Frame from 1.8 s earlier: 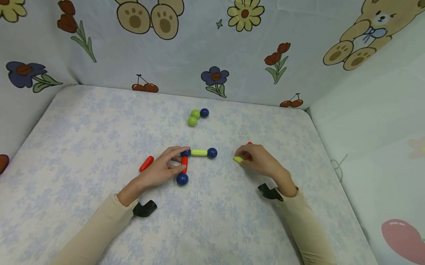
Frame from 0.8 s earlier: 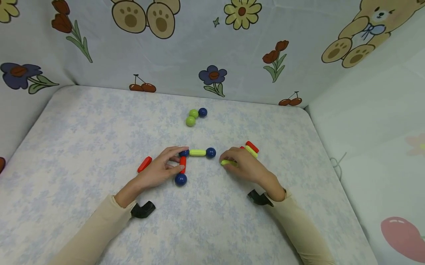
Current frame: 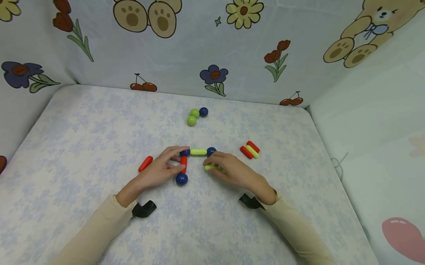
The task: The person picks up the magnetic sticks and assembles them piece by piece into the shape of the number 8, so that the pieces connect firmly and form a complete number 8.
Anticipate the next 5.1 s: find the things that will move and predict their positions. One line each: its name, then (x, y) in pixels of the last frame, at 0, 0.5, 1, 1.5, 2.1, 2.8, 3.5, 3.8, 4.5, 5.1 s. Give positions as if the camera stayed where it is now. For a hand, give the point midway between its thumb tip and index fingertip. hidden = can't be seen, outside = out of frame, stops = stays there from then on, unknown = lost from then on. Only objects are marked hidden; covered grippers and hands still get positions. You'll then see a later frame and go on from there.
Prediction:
yellow-green magnetic stick: (211, 167) (201, 174) (197, 177) stops
left hand: (190, 158) (189, 157) (189, 157) (189, 157) (190, 161) (192, 183) stops
right hand: (209, 169) (199, 176) (194, 180) (192, 181) (195, 182) (195, 181) (200, 149) (200, 135) (195, 121) (193, 125)

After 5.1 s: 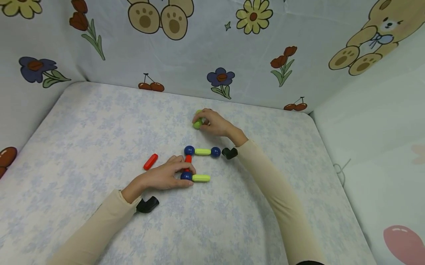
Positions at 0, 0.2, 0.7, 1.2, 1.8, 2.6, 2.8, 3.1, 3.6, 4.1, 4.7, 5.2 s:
green magnetic ball: (197, 124) (198, 124) (200, 126) (209, 129) (215, 136) (221, 161) (221, 166) (219, 176) (217, 178) stops
right hand: (199, 125) (198, 126) (201, 127) (208, 129) (214, 137) (221, 164) (221, 169) (218, 179) (216, 182) (216, 182) (225, 171) (243, 153)

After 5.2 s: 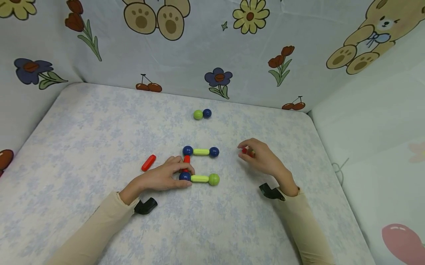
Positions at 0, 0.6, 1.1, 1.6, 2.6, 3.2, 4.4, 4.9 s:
red magnetic stick: (247, 153) (242, 155) (238, 157) (229, 159) (215, 164) stops
right hand: (241, 153) (243, 156) (237, 158) (228, 158) (216, 162) (217, 158) (215, 162) (215, 164)

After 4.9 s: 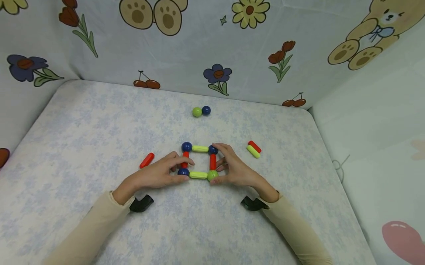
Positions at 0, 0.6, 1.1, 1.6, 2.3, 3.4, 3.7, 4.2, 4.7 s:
red magnetic stick: (147, 160) (147, 160) (146, 161) (152, 166) (171, 182) (179, 186) stops
left hand: (193, 173) (158, 158) (154, 165) (158, 168) (177, 186) (186, 189) (187, 189) (185, 180) (181, 149)

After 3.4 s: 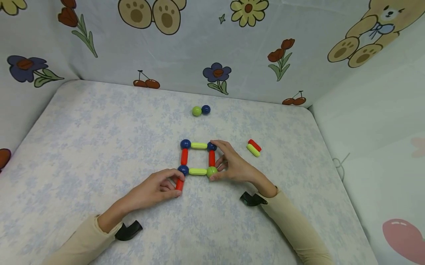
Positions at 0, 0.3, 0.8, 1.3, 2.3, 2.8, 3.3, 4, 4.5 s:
green magnetic ball: (197, 111) (197, 111) (197, 111) (197, 111) (197, 111) (197, 112) (193, 114) (173, 135) (171, 175)
left hand: (186, 188) (187, 188) (185, 179) (181, 149) (195, 107) (200, 112) (199, 113) (178, 136) (175, 176)

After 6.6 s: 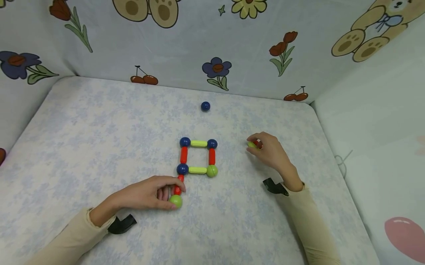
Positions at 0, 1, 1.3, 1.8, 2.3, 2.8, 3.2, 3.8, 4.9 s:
yellow-green magnetic stick: (252, 146) (244, 150) (238, 151) (224, 159) (207, 171) (199, 186) (196, 195) (194, 198) (195, 199)
right hand: (250, 145) (245, 151) (238, 151) (222, 160) (205, 173) (196, 188) (191, 198) (190, 201) (201, 192)

